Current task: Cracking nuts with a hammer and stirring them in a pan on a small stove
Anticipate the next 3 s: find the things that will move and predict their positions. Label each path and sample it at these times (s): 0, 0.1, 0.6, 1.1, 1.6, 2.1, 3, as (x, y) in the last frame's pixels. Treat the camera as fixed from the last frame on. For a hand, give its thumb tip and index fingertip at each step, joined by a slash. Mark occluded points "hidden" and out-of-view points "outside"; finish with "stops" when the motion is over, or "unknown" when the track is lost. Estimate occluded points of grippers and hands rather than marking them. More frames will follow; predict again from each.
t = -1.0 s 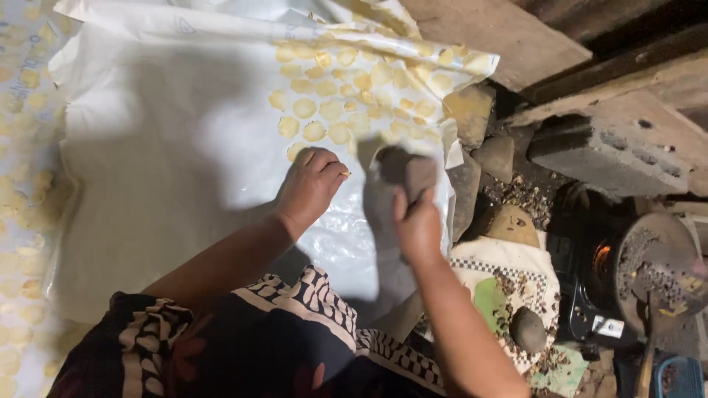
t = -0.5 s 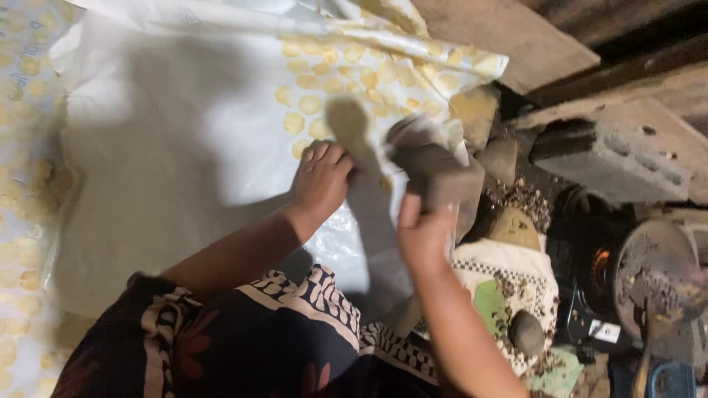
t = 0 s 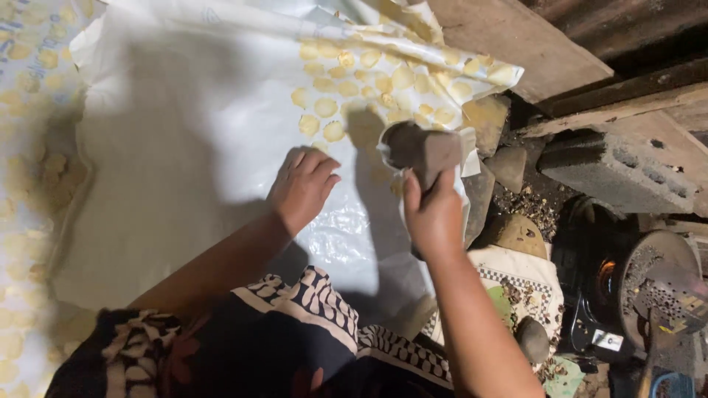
square-headed metal hammer: (427, 153) (394, 166) (395, 158) (367, 163) (366, 149) (370, 155) (362, 228)
left hand: (343, 177)/(336, 163) (332, 173)/(331, 165) (330, 167)/(340, 152) (319, 162)/(320, 152) (318, 161)/(321, 160) (315, 167)/(321, 165) (376, 155)/(397, 127)
right hand: (403, 177)/(427, 178) (388, 187)/(410, 189) (380, 183)/(403, 179) (359, 184)/(383, 178) (358, 170)/(381, 168) (362, 187)/(385, 182) (362, 260)/(384, 240)

